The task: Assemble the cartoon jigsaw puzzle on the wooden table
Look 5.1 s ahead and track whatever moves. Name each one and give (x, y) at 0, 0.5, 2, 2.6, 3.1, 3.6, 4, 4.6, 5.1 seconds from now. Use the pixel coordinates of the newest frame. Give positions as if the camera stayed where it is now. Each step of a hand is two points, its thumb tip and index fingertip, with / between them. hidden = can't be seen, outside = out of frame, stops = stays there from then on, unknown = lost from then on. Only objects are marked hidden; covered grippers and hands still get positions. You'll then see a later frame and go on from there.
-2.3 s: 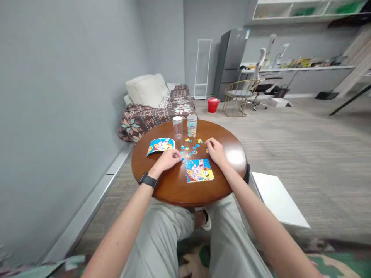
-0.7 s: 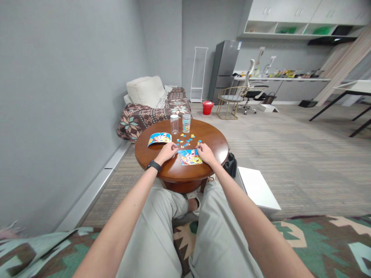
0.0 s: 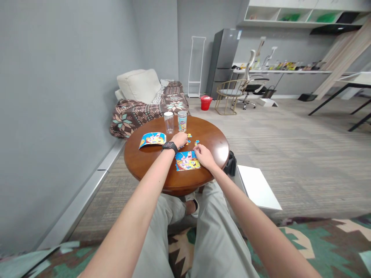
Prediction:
left hand: (187, 142)/(186, 143) (184, 144)/(185, 144) (181, 145)/(182, 145) (166, 156)/(165, 154) stops

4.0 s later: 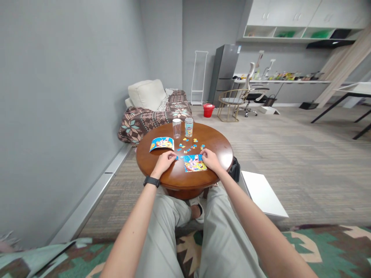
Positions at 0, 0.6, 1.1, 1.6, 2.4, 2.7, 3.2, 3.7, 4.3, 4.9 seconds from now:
blue patterned jigsaw piece: hidden hidden hidden hidden (200, 147) (197, 146) (208, 146) hidden hidden hidden
left hand: (176, 157)/(177, 158) (175, 157)/(176, 158) (175, 157)/(176, 157) (175, 157)/(175, 158) (179, 159)/(178, 161) (180, 158)/(178, 160) (178, 158)/(177, 160) (178, 158)/(176, 160) (177, 157)/(179, 159) (187, 151)/(191, 148)
right hand: (204, 157)/(201, 156) (204, 157)/(201, 156) (204, 158)/(201, 156) (204, 158)/(201, 156) (179, 159)/(177, 159) (200, 145)/(197, 146) (211, 146)/(208, 146) (198, 146)/(195, 145) (199, 146)/(196, 147) (205, 142)/(202, 143)

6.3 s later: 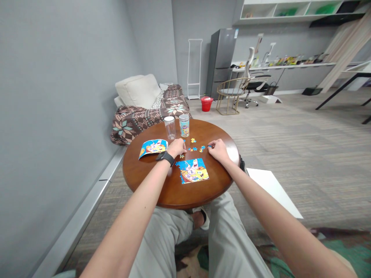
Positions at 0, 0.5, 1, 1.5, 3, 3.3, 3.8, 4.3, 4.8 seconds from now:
blue jigsaw piece: (185, 150) (174, 155) (173, 164) (175, 163) stops
left hand: (185, 153)/(185, 153) (172, 159)/(172, 159) (172, 162)/(172, 164) (174, 162)/(175, 163) (173, 166)/(175, 164) stops

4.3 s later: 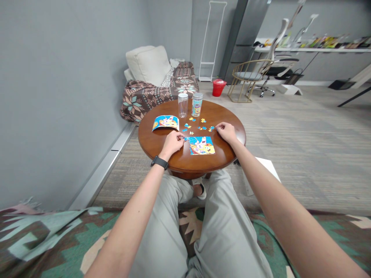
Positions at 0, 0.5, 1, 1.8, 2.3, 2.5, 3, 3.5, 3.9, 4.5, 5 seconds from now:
blue patterned jigsaw piece: (214, 127) (214, 128) (215, 127) (205, 130) (193, 140) (192, 139) hidden hidden hidden hidden hidden
left hand: (183, 139)/(185, 139) (184, 140)/(184, 139) (185, 140)/(185, 138) (179, 131)/(178, 134) (191, 141)/(190, 138) (192, 143)/(189, 144) (179, 135)/(180, 136) (180, 137)/(181, 138) (180, 138)/(181, 138) stops
right hand: (219, 129)/(215, 129) (219, 129)/(215, 129) (219, 129)/(216, 129) (208, 129)/(206, 129) (196, 139)/(199, 136) (193, 143)/(195, 138) (208, 137)/(204, 136) (207, 139)/(203, 140) stops

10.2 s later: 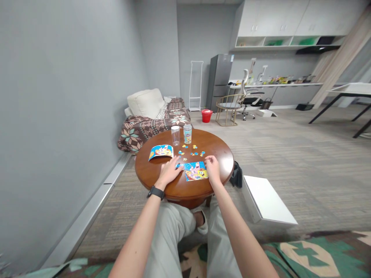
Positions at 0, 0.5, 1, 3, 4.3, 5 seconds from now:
left hand: (182, 166)/(180, 157) (181, 164)/(180, 160) (180, 165)/(180, 164) (177, 166)/(179, 164) (173, 167)/(176, 160) (174, 167)/(174, 161)
right hand: (207, 161)/(206, 160) (207, 161)/(206, 160) (207, 161)/(206, 160) (207, 162)/(207, 160) (207, 161)/(206, 160) (188, 160)/(186, 159)

